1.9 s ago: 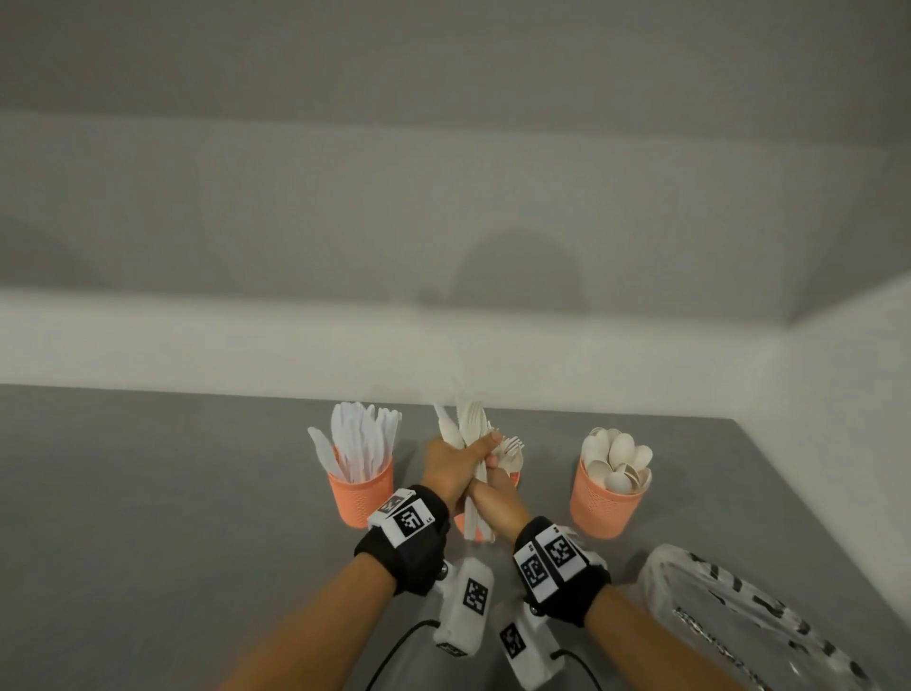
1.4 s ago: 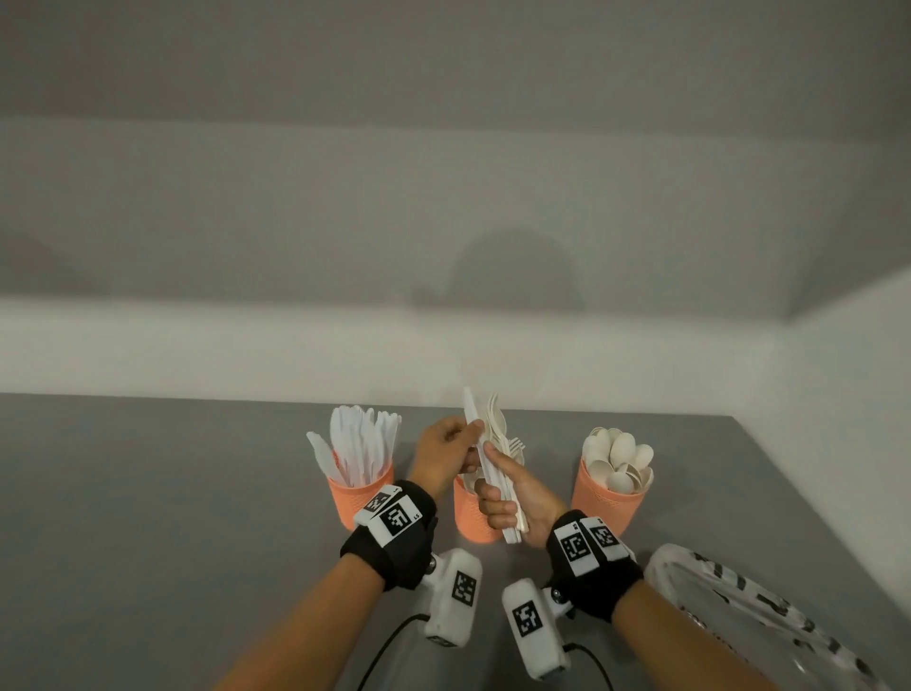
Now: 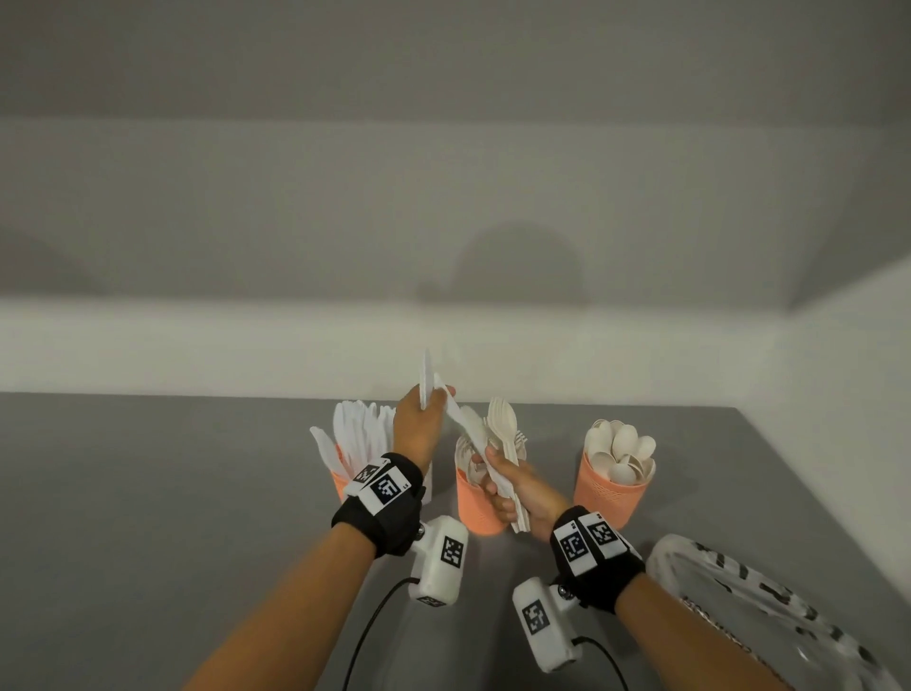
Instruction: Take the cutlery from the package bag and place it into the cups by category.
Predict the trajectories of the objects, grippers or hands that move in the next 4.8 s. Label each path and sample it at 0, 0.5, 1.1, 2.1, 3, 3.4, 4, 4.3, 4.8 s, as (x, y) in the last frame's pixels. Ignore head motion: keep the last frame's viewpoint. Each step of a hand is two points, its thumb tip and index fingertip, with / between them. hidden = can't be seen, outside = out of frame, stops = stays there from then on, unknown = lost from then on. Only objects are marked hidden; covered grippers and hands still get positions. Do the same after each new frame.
white plastic knives: (450, 420) (431, 444) (340, 411) (360, 428) hidden hidden hidden hidden hidden
white plastic fork: (511, 459) (494, 456) (475, 460) (477, 450) (492, 451) (489, 419) (494, 448) (510, 452) (551, 474)
white plastic spoons: (505, 467) (480, 461) (463, 472) (468, 462) (500, 468) (519, 462) (549, 467) (569, 480) (593, 443)
left hand: (441, 387)/(453, 390) (438, 404)/(436, 426) (343, 380)/(354, 393) (375, 419)/(379, 392) (485, 420)/(474, 409) (477, 378)/(476, 376) (532, 407)/(525, 423) (551, 421)/(535, 443) (572, 414)/(582, 429)
right hand: (485, 443)/(478, 466) (467, 448)/(464, 469) (450, 461)/(446, 471) (474, 434)/(452, 456) (504, 434)/(476, 468) (521, 439)/(503, 458) (547, 442)/(529, 453) (560, 446)/(533, 466) (588, 429)/(573, 413)

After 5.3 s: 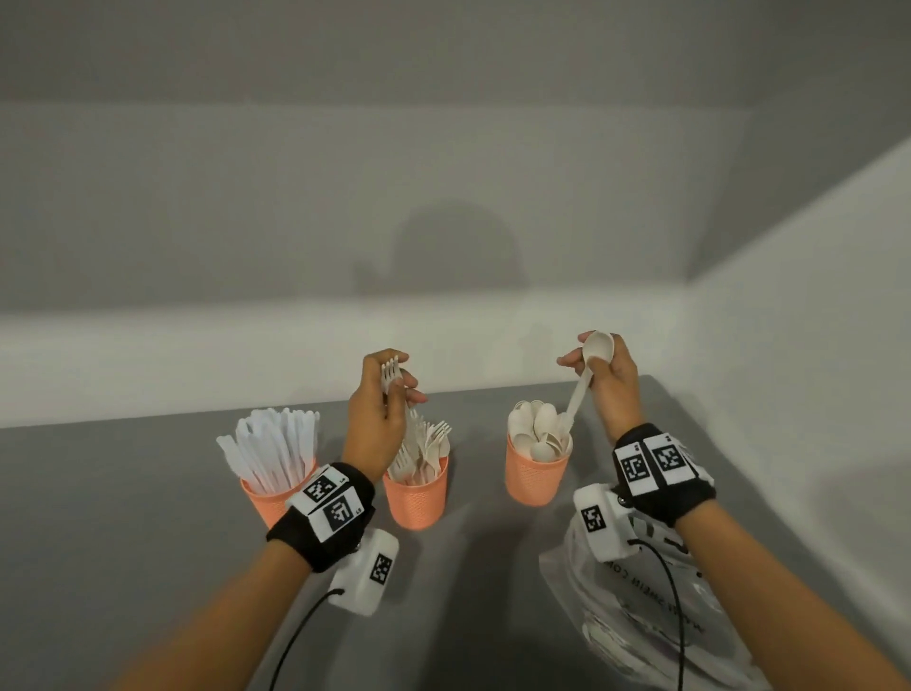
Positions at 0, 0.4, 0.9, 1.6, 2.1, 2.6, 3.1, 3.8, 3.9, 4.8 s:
clear plastic bag with black print: (643, 598) (643, 598) (643, 598) (643, 598) (683, 628) (674, 630) (662, 633) (645, 609) (644, 617) (626, 605)
white plastic fork: (400, 406) (424, 438) (431, 443) hidden hidden hidden hidden hidden hidden hidden
white plastic spoons: (584, 380) (570, 400) (552, 416) hidden hidden hidden hidden hidden hidden hidden
white plastic fork: hidden hidden hidden hidden hidden hidden hidden (688, 522) (669, 511) (454, 460)
white plastic spoons: hidden hidden hidden hidden hidden (621, 630) (616, 618) (684, 505) (667, 499) (462, 465)
left hand: (394, 372)/(404, 359) (418, 412)/(428, 410) (424, 440)/(432, 423) (461, 449)/(427, 409) (582, 504)/(582, 499) (593, 603)/(588, 546) (598, 620)/(585, 555) (592, 552)/(592, 528) (595, 517)/(596, 513) (437, 464)/(451, 462)
right hand: (590, 359)/(575, 347) (577, 391)/(562, 370) (563, 400)/(542, 374) (513, 422)/(526, 395) (612, 512)/(615, 526) (645, 639)/(645, 616) (631, 643)/(636, 628) (668, 488)/(669, 496) (649, 477)/(647, 484) (434, 477)/(438, 468)

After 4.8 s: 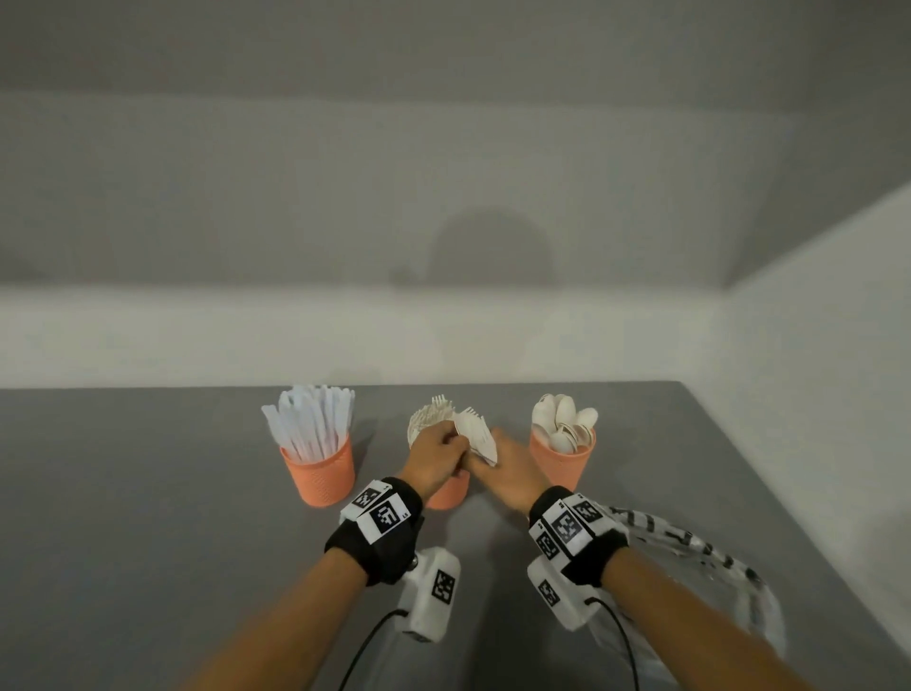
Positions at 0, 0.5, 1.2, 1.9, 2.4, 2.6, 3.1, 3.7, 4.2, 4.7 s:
white plastic fork: (475, 439) (483, 424) (437, 387) (439, 418) hidden hidden hidden hidden hidden hidden
white plastic spoons: (483, 445) (502, 426) (591, 375) (581, 383) (569, 400) (566, 404) hidden hidden hidden hidden
left hand: (459, 442)/(472, 441) (489, 412)/(490, 416) (407, 352)/(417, 327) (426, 406)/(441, 379) (445, 427)/(450, 419) (447, 426)/(453, 418) (466, 426)/(460, 398) (472, 426)/(464, 403) (479, 424)/(460, 391) (468, 426)/(439, 381)
right hand: (455, 452)/(459, 445) (497, 422)/(487, 421) (597, 361)/(579, 360) (583, 376)/(571, 371) (571, 392)/(561, 369) (575, 383)/(558, 376) (550, 386)/(548, 370) (535, 414)/(536, 396) (520, 419)/(538, 388) (524, 409)/(548, 367)

